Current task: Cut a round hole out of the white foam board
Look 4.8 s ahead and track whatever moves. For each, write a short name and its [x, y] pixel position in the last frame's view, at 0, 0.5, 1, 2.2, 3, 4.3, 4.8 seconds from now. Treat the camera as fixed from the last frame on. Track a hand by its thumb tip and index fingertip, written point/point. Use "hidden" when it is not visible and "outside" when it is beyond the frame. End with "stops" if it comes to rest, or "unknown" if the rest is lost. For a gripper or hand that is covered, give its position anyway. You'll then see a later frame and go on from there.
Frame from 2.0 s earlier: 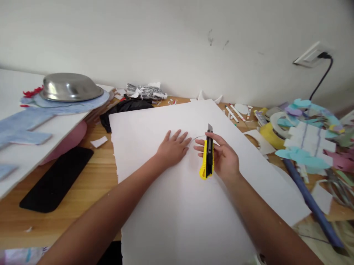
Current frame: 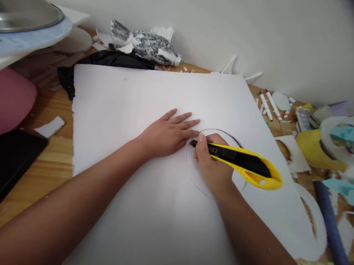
yellow and black utility knife: hidden hidden hidden [239, 206] [238, 224] [252, 234] [256, 228]
left hand: [188, 139]/[199, 134] [187, 139]/[200, 135] [185, 139]/[199, 135] [186, 139]/[200, 136] [193, 150]/[201, 136] [192, 150]/[200, 137] unknown

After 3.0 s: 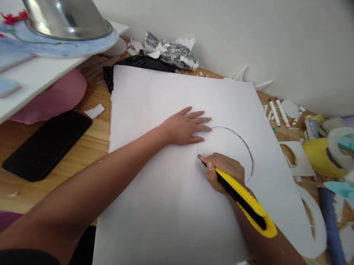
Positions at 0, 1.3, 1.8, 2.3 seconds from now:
yellow and black utility knife: [239, 194] [250, 204] [254, 199] [264, 208]
right hand: [210, 163]/[203, 164] [213, 171]/[206, 173] [218, 176]/[211, 179] [222, 177]/[215, 181]

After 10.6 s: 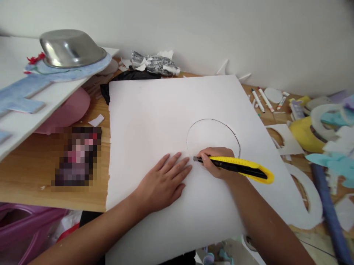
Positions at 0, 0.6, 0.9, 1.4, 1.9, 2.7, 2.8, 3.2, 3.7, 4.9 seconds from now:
yellow and black utility knife: [237, 166] [238, 178] [236, 177] [241, 177] [246, 185] [250, 193] [248, 192] [238, 197] [228, 197] [249, 195]
white foam board with circle outline: [183, 145] [183, 145] [183, 145] [183, 145] [183, 145] [183, 145] [183, 145] [166, 160] [167, 156] [160, 149]
right hand: [202, 156]/[200, 160] [203, 162]/[201, 166] [201, 163]/[199, 168] [207, 165]/[202, 169] [213, 172]/[206, 172] [213, 179]/[206, 177] [213, 179]/[205, 177] [202, 183]/[195, 182] [192, 182]/[187, 182] [209, 185]/[200, 187]

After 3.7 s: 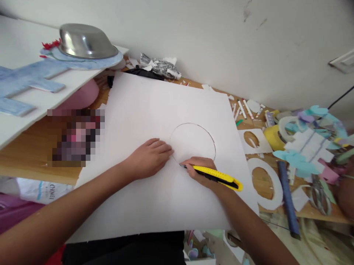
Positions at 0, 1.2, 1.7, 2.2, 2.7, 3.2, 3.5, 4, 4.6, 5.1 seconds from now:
yellow and black utility knife: [215, 176] [230, 174] [252, 141] [248, 158] [240, 160] [246, 157] [235, 158] [229, 168] [236, 171] [231, 172]
white foam board with circle outline: [168, 144] [156, 141] stops
left hand: [168, 159]/[175, 153] [178, 154]/[186, 143] [177, 154]/[185, 142] stops
right hand: [187, 166]/[182, 166] [200, 169]/[193, 170] [228, 133]/[225, 136] [225, 145]/[222, 148] [220, 149]/[222, 157] [220, 148]/[221, 159] [212, 151]/[216, 163] [206, 156]/[213, 170] [209, 158]/[211, 171] [209, 160]/[211, 173]

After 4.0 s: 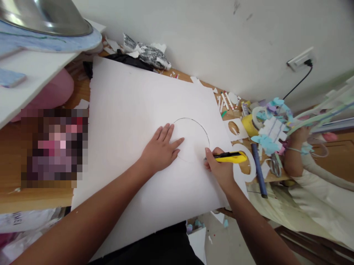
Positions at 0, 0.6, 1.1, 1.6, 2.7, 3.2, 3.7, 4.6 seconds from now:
right hand: [207, 150]/[213, 160] [210, 150]/[211, 162] [209, 152]/[211, 163] [206, 154]/[206, 163] [204, 154]/[208, 166] [206, 154]/[208, 166] [209, 154]/[207, 163] [201, 155]/[201, 166]

